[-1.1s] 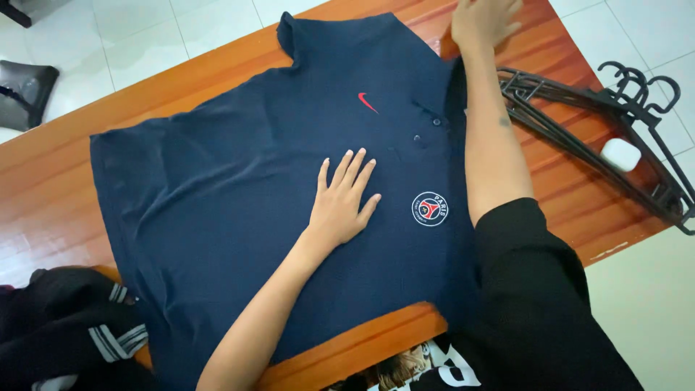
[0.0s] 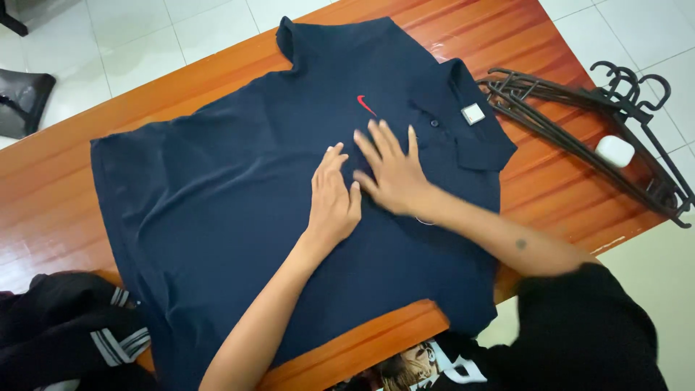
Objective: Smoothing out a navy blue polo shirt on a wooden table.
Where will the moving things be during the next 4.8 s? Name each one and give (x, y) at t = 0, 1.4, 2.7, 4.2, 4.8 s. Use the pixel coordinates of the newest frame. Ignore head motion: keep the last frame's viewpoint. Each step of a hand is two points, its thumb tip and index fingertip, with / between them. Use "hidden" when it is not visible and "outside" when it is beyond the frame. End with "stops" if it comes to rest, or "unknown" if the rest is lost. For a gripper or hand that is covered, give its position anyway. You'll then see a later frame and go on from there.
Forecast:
navy blue polo shirt: (304, 203) (301, 206) (307, 189) stops
left hand: (360, 188)/(349, 155) (367, 191)/(348, 158) (333, 273)/(313, 234) (329, 270)/(314, 235) (317, 261)/(283, 224)
right hand: (362, 163)/(368, 118) (383, 189)/(391, 139) (385, 189)/(388, 146) (388, 188)/(387, 148) (389, 185)/(388, 146)

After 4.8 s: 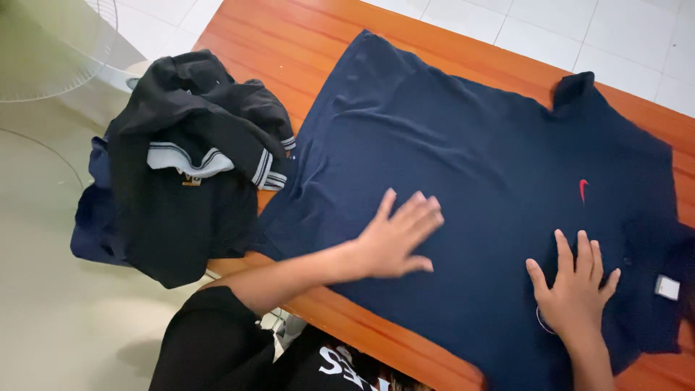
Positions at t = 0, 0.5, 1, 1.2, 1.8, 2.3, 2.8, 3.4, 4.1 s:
left hand: (426, 259)/(431, 209) (376, 167)/(357, 127) (420, 242)/(433, 204) (380, 170)/(368, 130) (413, 223)/(421, 184) (433, 269)/(439, 219) (386, 169)/(373, 130) (401, 188)/(401, 151) (424, 231)/(434, 191)

